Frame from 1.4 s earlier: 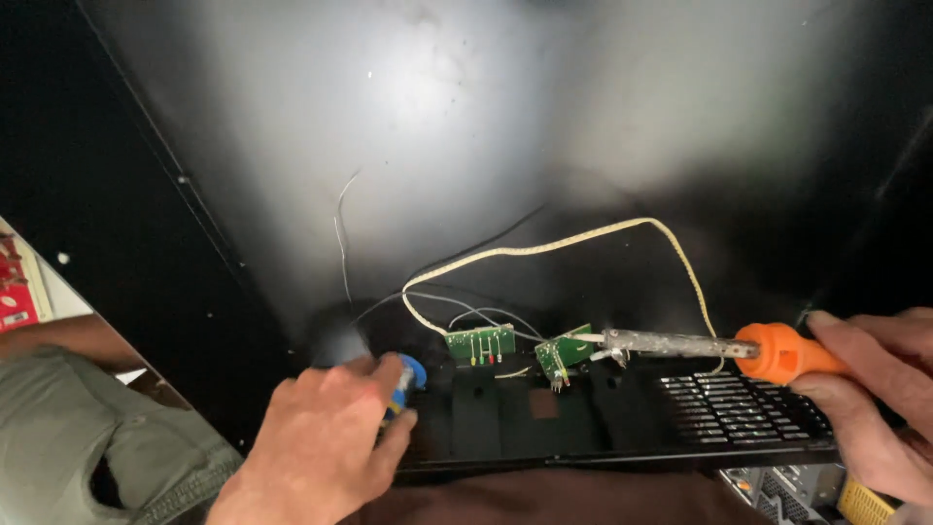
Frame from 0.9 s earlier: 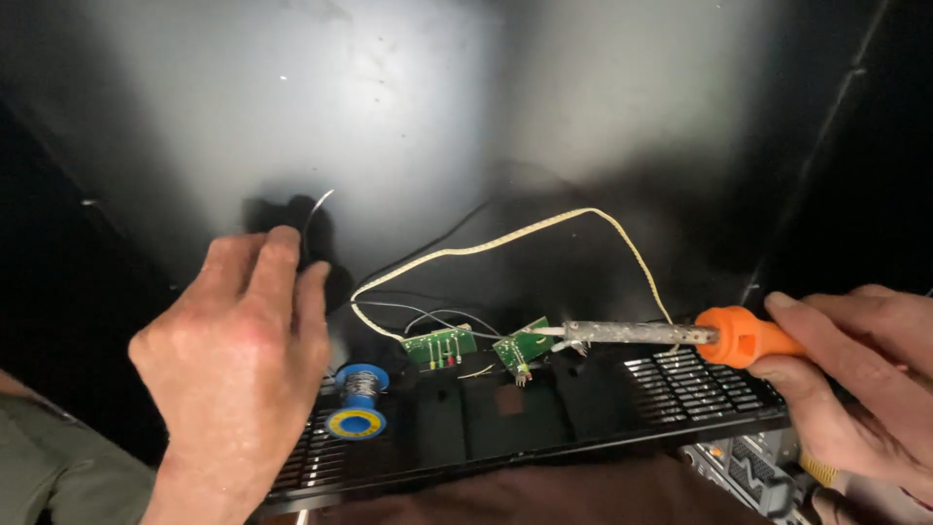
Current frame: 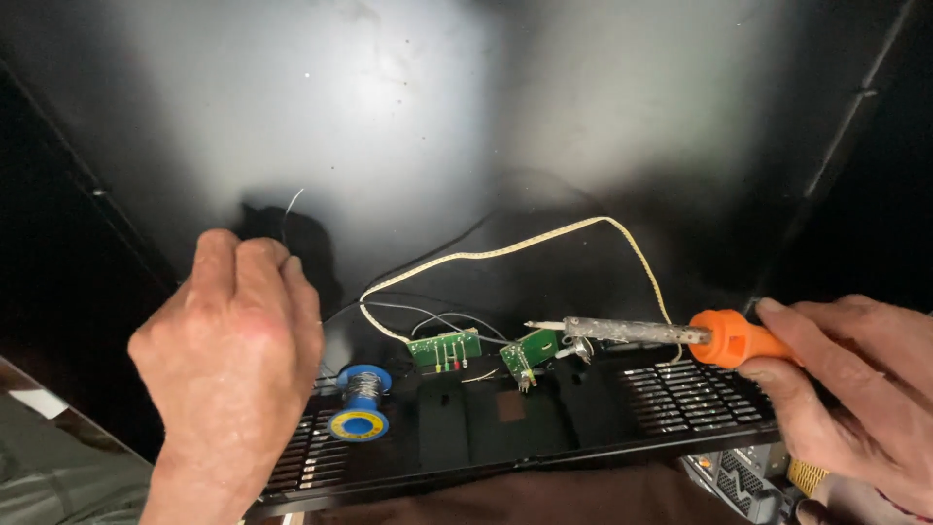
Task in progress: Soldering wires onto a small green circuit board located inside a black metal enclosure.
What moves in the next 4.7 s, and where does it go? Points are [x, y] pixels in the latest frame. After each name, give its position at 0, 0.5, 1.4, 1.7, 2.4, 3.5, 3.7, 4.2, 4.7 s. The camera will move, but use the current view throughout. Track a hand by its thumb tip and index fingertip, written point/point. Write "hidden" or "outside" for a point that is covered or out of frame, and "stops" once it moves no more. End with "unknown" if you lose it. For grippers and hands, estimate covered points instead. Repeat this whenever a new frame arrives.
orange-handled soldering iron: [692, 335] [732, 321] [673, 350] [680, 348] [704, 352] [721, 357] [711, 344] [688, 318] [677, 331]
small square green circuit board: [529, 353] [529, 353] [535, 345] [540, 343] [549, 348] [547, 356] [543, 348] [532, 326] [530, 325]
thin grey wire: [364, 303] [364, 303] [362, 262] [365, 260] [371, 264] [339, 268] [338, 267] [330, 266] [329, 262]
left hand: [279, 256]/[275, 268] [431, 349]/[447, 348] [438, 344]/[487, 290] [451, 332]/[503, 276] [507, 346]/[516, 288] [499, 331]/[512, 270] [493, 325]/[510, 274] [480, 305]/[494, 267] [480, 304]/[490, 263]
right hand: [748, 380]/[764, 307] [777, 363]/[804, 292] [708, 374]/[734, 327] [716, 371]/[741, 325] [744, 380]/[768, 325] [772, 385]/[799, 334] [765, 373]/[797, 333] [723, 326]/[760, 296] [717, 342]/[746, 311]

